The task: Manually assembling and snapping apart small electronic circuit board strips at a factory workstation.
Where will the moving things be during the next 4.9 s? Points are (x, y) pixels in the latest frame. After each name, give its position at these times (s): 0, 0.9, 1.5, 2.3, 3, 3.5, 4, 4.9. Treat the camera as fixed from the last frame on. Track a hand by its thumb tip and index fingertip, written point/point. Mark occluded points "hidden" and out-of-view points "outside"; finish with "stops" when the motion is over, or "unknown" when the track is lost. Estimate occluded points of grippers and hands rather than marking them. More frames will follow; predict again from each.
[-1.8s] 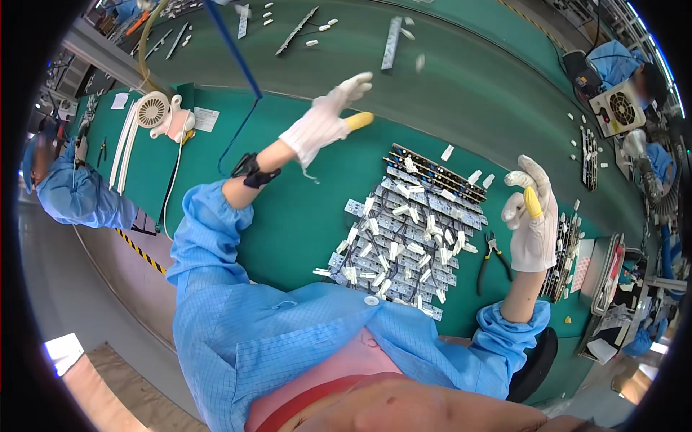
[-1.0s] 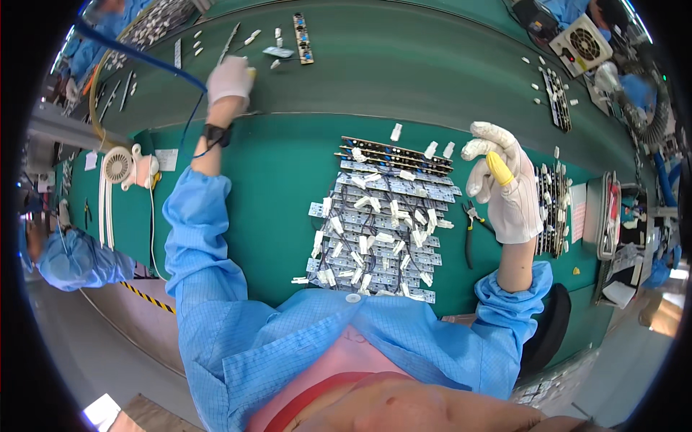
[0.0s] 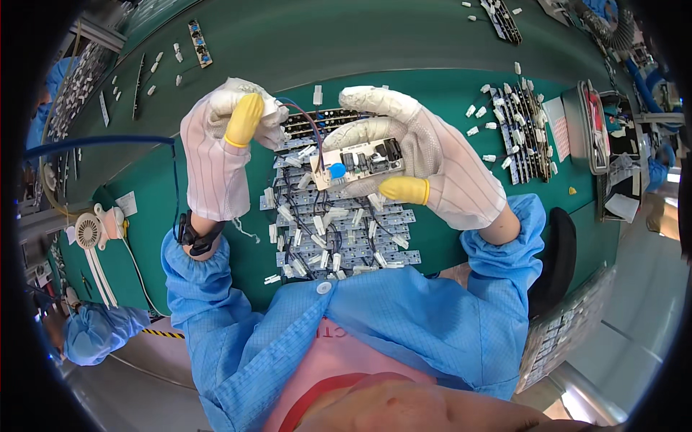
small circuit board with blue capacitor and wire: (359, 162) (363, 176) (364, 175) (350, 159) (353, 165) (355, 169) (354, 171) (343, 131)
left hand: (255, 111)/(262, 107) (241, 123)/(253, 100) (235, 113)/(247, 92) (304, 171)/(300, 134) (303, 176)/(299, 141) (306, 181)/(302, 145) (306, 175)/(304, 142) (310, 158)/(314, 125)
right hand: (383, 203)/(347, 94) (395, 225)/(355, 103) (396, 226)/(356, 101) (358, 180)/(367, 93) (359, 173)/(362, 111) (361, 177)/(375, 98) (359, 179)/(384, 92) (373, 163)/(416, 81)

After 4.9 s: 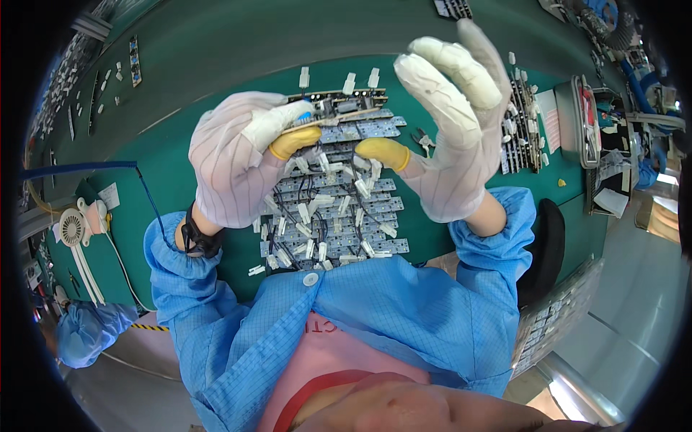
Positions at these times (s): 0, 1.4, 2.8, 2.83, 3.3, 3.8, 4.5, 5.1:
bunch of LED circuit strips: (453, 8) (453, 8) outside outside (326, 89) (327, 100) stops
long LED circuit strip with white connectors: hidden hidden hidden hidden hidden (341, 10) (322, 179) (314, 194)
left hand: (297, 141)/(302, 106) (197, 182)/(210, 161) (339, 187)/(342, 148) (340, 188)/(344, 148) (293, 148)/(291, 146) (201, 157)/(254, 141) (249, 229)/(240, 165) (239, 251)/(231, 189)
right hand: (363, 147)/(414, 60) (593, 78)/(593, 55) (412, 14)/(406, 7) (410, 18)/(401, 11) (396, 85)/(351, 55) (387, 41)/(379, 28) (440, 153)/(422, 116) (452, 184)/(433, 127)

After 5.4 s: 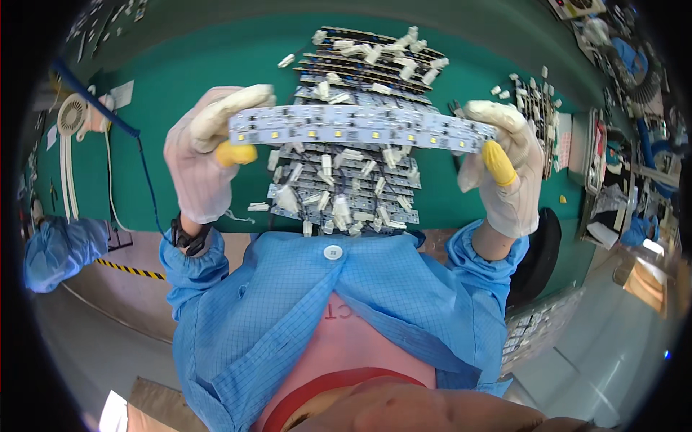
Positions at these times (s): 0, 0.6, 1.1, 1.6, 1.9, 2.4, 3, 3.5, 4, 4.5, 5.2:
long LED circuit strip with white connectors: (362, 125) (356, 115) (357, 111) (355, 101) (364, 106) (342, 96) (356, 108) (347, 95) (180, 85) (194, 85) (194, 85)
long LED circuit strip with white connectors: hidden hidden hidden hidden hidden hidden hidden hidden (375, 48) (360, 73) (374, 162)
left hand: (260, 152)/(258, 90) (240, 119)/(245, 77) (257, 134)/(259, 79) (256, 110)/(255, 65) (266, 140)/(265, 76) (241, 100)/(230, 48) (233, 104)/(249, 74) (223, 100)/(258, 66) (147, 83)/(144, 67) (250, 87)/(306, 83) (276, 186)/(300, 144)
right hand: (490, 151)/(473, 106) (495, 165)/(464, 104) (491, 141)/(467, 93) (481, 143)/(465, 94) (488, 133)/(470, 93) (473, 130)/(453, 89) (494, 174)/(447, 134) (479, 135)/(442, 118) (432, 47)/(425, 37) (438, 87)/(434, 73) (472, 159)/(474, 102)

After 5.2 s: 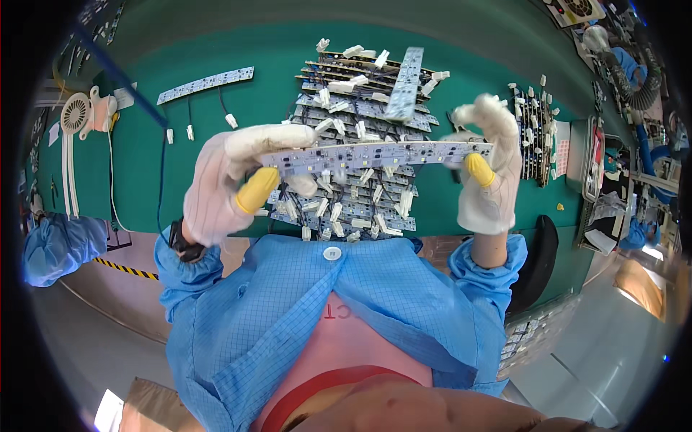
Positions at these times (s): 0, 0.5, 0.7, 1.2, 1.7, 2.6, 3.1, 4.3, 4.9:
long LED circuit strip with white connectors: (376, 156) (386, 132) (385, 136) (361, 130) (345, 134) (330, 124) (345, 114) (339, 116) (339, 112)
left hand: (281, 176)/(306, 137) (293, 176)/(291, 108) (289, 185)/(290, 118) (250, 167)/(254, 104) (229, 161)/(231, 99) (212, 126)/(216, 84) (237, 161)/(243, 91) (230, 102)/(233, 68) (220, 161)/(253, 106)
right hand: (469, 154)/(469, 103) (510, 150)/(486, 103) (503, 153)/(478, 111) (499, 170)/(467, 111) (464, 155)/(455, 112) (476, 166)/(444, 107) (493, 137)/(451, 92) (463, 179)/(433, 111) (474, 121)/(437, 84)

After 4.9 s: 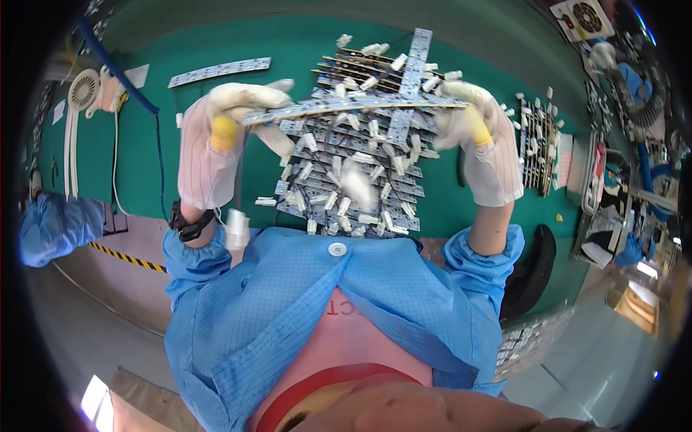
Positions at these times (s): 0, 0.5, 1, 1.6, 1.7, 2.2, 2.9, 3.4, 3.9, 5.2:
long LED circuit strip with white connectors: (355, 106) (350, 111) (331, 95) (217, 71) stops
long LED circuit strip with white connectors: (411, 82) (411, 82) (411, 82) (411, 82) (408, 78) (506, 39) (364, 122) (369, 122) (369, 119) (350, 115)
left hand: (239, 139)/(273, 91) (237, 96)/(247, 76) (222, 84)/(238, 55) (152, 75)/(158, 47) (154, 71)/(161, 42) (271, 91)/(275, 61) (289, 126)/(311, 94) (301, 160)/(299, 100) (264, 135)/(267, 83) (278, 150)/(277, 89)
right hand: (487, 122)/(450, 86) (481, 156)/(441, 133) (436, 129)/(434, 84) (408, 117)/(408, 89) (401, 113)/(401, 84) (512, 107)/(509, 89) (466, 132)/(462, 104) (495, 139)/(471, 108) (499, 175)/(462, 111) (499, 136)/(456, 91)

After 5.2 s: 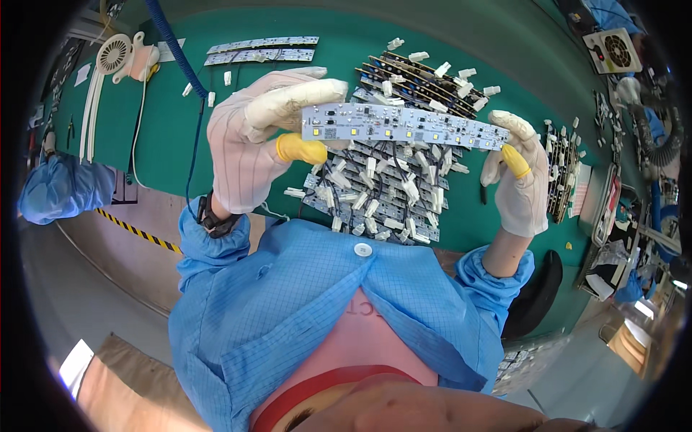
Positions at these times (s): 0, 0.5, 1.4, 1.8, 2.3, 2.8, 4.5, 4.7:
long LED circuit strip with white connectors: (409, 124) (401, 114) (408, 113) (405, 115) (415, 119) (326, 55) (252, 56) (252, 56)
left hand: (325, 146)/(328, 84) (308, 123)/(312, 67) (291, 86)/(292, 47) (308, 96)/(318, 83) (280, 85)/(300, 65) (232, 37)/(244, 20) (350, 144)/(351, 82) (342, 151)/(348, 92)
right hand: (533, 164)/(494, 112) (525, 174)/(491, 119) (512, 159)/(487, 119) (518, 150)/(484, 130) (526, 157)/(484, 146) (493, 130)/(493, 93) (521, 143)/(502, 118) (532, 156)/(511, 117)

